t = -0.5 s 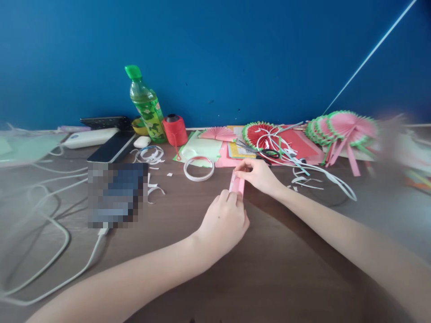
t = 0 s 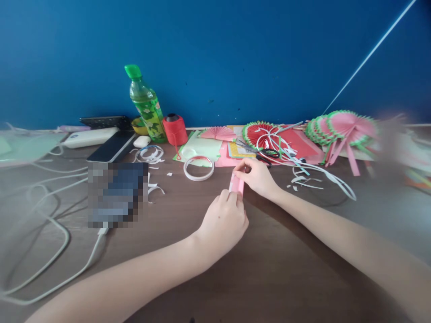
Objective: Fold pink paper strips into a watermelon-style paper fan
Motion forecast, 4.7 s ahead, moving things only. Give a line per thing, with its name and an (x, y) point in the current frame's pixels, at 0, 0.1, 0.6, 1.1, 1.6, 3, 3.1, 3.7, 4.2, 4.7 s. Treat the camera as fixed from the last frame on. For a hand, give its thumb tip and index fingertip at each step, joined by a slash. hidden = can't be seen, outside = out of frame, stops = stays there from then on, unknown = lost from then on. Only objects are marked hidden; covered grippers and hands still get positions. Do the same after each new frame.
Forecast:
pink folded paper strip: (236, 189) (236, 189) (236, 189) (238, 189) (232, 212) (218, 211) (217, 212) (224, 214) (220, 214) (221, 214)
left hand: (240, 211)/(236, 210) (240, 212)/(236, 210) (242, 212)/(237, 209) (240, 211)/(237, 206) (228, 178)/(224, 178) (226, 180)/(233, 180) stops
right hand: (236, 172)/(237, 174) (237, 173)/(236, 174) (234, 173)/(235, 170) (238, 165)/(237, 169) (234, 170)/(231, 167) (231, 176)/(227, 180) (231, 176)/(226, 180) stops

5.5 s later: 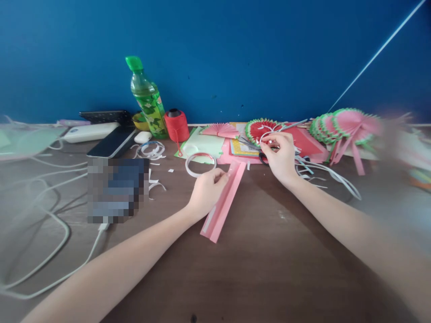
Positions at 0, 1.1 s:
pink folded paper strip: (224, 201) (234, 173)
left hand: (226, 175)/(226, 185) (227, 176)/(235, 169)
right hand: (263, 143)/(263, 142) (239, 162)/(235, 163)

